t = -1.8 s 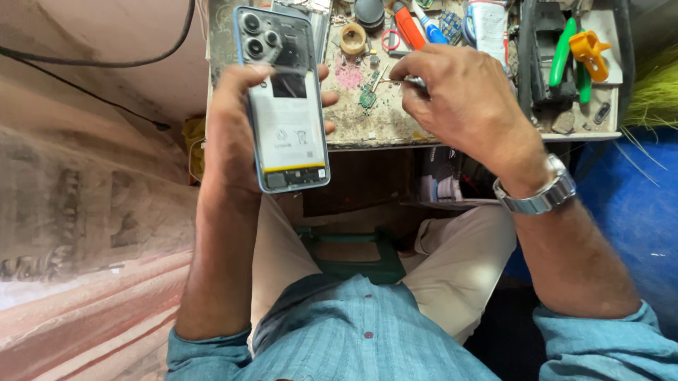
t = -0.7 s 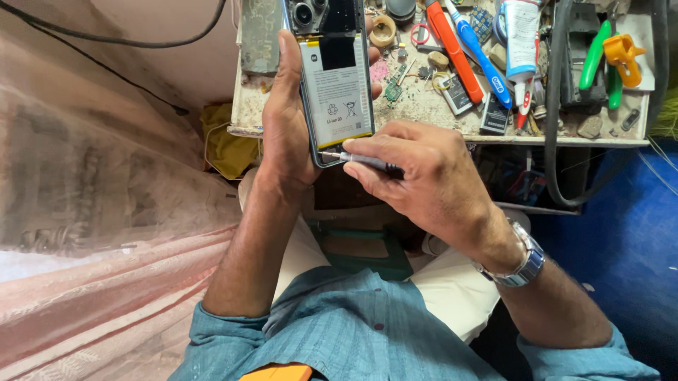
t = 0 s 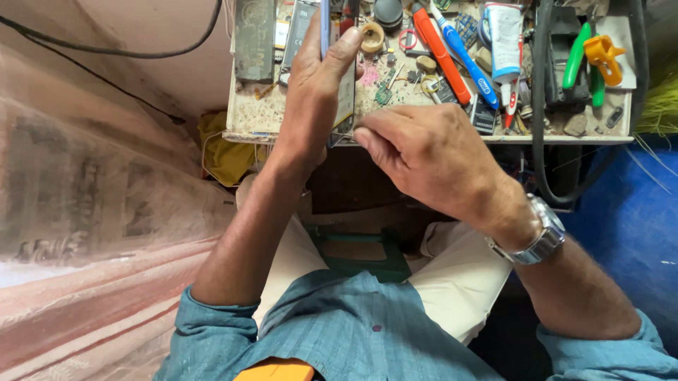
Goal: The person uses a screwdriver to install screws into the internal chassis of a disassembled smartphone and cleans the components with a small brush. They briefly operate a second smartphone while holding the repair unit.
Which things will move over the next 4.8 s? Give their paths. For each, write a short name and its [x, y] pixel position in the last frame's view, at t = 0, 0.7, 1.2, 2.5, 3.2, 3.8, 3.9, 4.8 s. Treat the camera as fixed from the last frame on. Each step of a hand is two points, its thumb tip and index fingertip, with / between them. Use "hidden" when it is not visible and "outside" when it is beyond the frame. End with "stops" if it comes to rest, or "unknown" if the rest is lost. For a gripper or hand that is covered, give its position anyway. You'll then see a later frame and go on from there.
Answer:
opened blue smartphone with exposed battery: [339, 58] [361, 42] [359, 41] [280, 76] [281, 89] [284, 90] [275, 88] [266, 90]
small silver precision screwdriver: [354, 133] [395, 112] [403, 111] [479, 54] stops
smartphone in orange case: [275, 373] [275, 373] [275, 373] [275, 373] [269, 374] [428, 375] hidden [543, 176]
left hand: [353, 34]/[361, 5] [374, 11]/outside [366, 12]/[375, 1] [267, 70]/[295, 23] [270, 86]/[294, 37] [275, 90]/[294, 35] [268, 90]/[290, 37] [259, 96]/[285, 44]
right hand: [354, 150]/[363, 129] [374, 120]/[378, 78] [387, 122]/[390, 101] [302, 374]/[267, 341] outside/[299, 360] [453, 375]/[401, 342] [520, 280]/[459, 265] [574, 183]/[567, 178]

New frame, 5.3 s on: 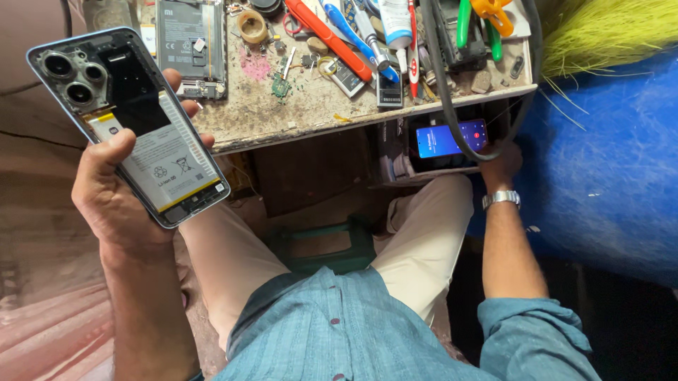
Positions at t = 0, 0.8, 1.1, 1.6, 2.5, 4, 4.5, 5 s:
opened blue smartphone with exposed battery: [131, 127] [152, 138] [152, 125] [172, 119] [174, 89] [240, 27] [244, 4] [242, 14]
small silver precision screwdriver: [367, 30] [367, 30] [367, 30] [373, 31] [317, 95] hidden [285, 95] [289, 98]
smartphone in orange case: [451, 139] [436, 147] [382, 156] stops
left hand: [118, 137]/[140, 71] [133, 138]/[159, 78] [129, 125]/[158, 65] [113, 106]/[168, 57] [98, 76]/[174, 31] [239, 8]/outside outside outside
right hand: [479, 134]/[487, 142] [451, 167]/[457, 119] [430, 172]/[448, 138] [367, 52]/[382, 22] [330, 113]/[316, 91] [265, 135]/[277, 104] [272, 109]/[262, 70] [263, 104]/[256, 70]

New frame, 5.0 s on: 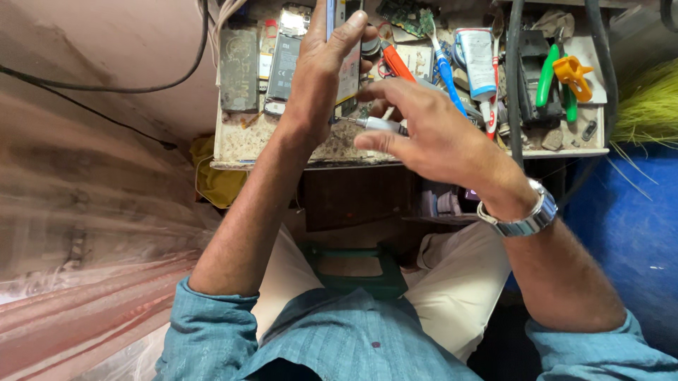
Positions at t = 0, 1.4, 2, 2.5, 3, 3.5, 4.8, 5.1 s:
opened blue smartphone with exposed battery: [345, 48] [282, 71] [286, 76] [289, 75] [291, 75] [303, 77] [327, 49] [329, 49]
small silver precision screwdriver: [379, 125] [364, 137] [337, 152] [354, 154] [346, 158] [337, 151] [375, 122] [367, 117]
left hand: [358, 23]/outside [259, 60]/[290, 19] [278, 68]/[294, 19] [275, 67]/[301, 20] [286, 71]/[298, 21] [308, 76]/[309, 19] [329, 24]/outside [333, 28]/outside
right hand: [359, 127]/[356, 97] [361, 146]/[364, 119] [327, 159]/[330, 141] [334, 162]/[343, 143] [331, 165]/[338, 150] [328, 160]/[344, 149] [356, 130]/[356, 96] [355, 130]/[359, 102]

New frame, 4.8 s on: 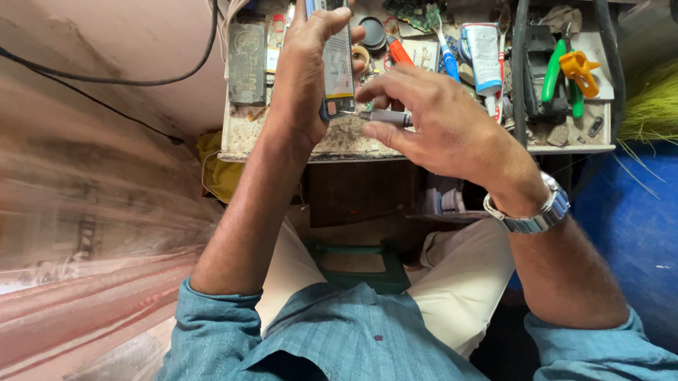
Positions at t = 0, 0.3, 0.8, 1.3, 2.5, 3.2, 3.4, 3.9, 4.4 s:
opened blue smartphone with exposed battery: [335, 44] [337, 45] [302, 54] [288, 59] [310, 67] [317, 58] [318, 59] [321, 58] [298, 64]
small silver precision screwdriver: [383, 116] [376, 111] [420, 108] [402, 94] [359, 134] [373, 127] [374, 127] [377, 125] [416, 110]
left hand: [339, 19]/outside [342, 23]/outside [294, 33]/[305, 6] [273, 43]/[304, 17] [317, 76]/[321, 8] [319, 66]/[325, 10] [322, 64]/[328, 11] [323, 63]/[328, 11] [298, 67]/[305, 17]
right hand: [363, 125]/[363, 91] [363, 125]/[366, 97] [409, 112]/[406, 101] [393, 100]/[393, 85] [338, 132]/[355, 127] [353, 128]/[349, 105] [355, 130]/[355, 110] [359, 136]/[364, 113] [403, 110]/[398, 102]

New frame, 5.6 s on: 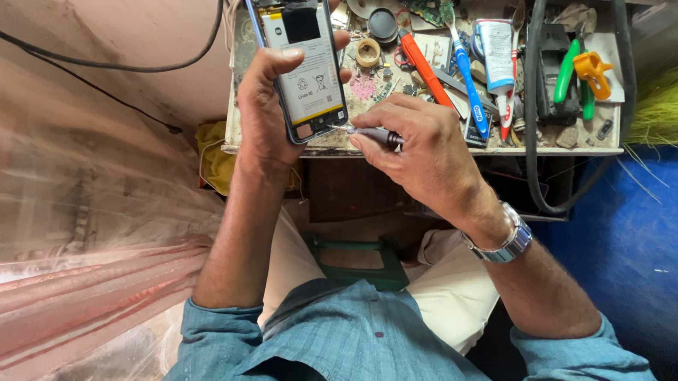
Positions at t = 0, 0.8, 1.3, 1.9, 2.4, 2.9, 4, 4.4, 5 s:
opened blue smartphone with exposed battery: [302, 57] [320, 52] [318, 50] [322, 51] [301, 57] [296, 54] [299, 57] [305, 59] [321, 59]
small silver precision screwdriver: [373, 134] [368, 123] [374, 132] [378, 131] [425, 104] [405, 109] [376, 136] [376, 135] [372, 123]
left hand: [289, 54]/[322, 21] [320, 69]/outside [321, 65]/outside [322, 69]/outside [302, 69]/outside [288, 62]/[312, 5] [291, 68]/[318, 7] [299, 79]/[322, 8] [324, 89]/[334, 6]
right hand: [355, 139]/[359, 124] [352, 135]/[357, 106] [357, 144]/[359, 115] [358, 140]/[365, 119] [413, 106]/[409, 96] [392, 117]/[394, 87] [358, 142]/[362, 124] [356, 140]/[363, 123] [353, 133]/[369, 107]

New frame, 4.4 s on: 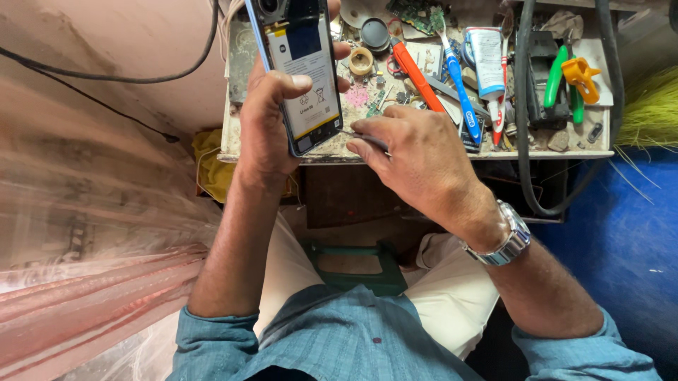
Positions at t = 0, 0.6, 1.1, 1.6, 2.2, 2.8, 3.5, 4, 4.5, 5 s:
opened blue smartphone with exposed battery: [300, 68] [316, 68] [322, 65] [319, 64] [300, 65] [294, 67] [295, 68] [309, 69] stops
small silver precision screwdriver: [371, 141] [367, 128] [379, 132] [379, 132] [411, 111] [393, 129] [380, 129] [375, 130] [372, 126] [379, 128]
left hand: [294, 87]/[316, 18] [319, 97]/[327, 16] [324, 91]/[334, 12] [321, 90]/[328, 18] [300, 87]/[312, 15] [288, 82]/[315, 21] [288, 85]/[313, 21] [310, 98]/[327, 19] stops
right hand: [351, 145]/[358, 128] [348, 139]/[364, 113] [365, 133]/[372, 117] [359, 136]/[368, 113] [392, 113]/[397, 107] [380, 133]/[384, 111] [361, 134]/[366, 119] [358, 139]/[369, 114] [364, 135]/[368, 108] [360, 133]/[367, 105]

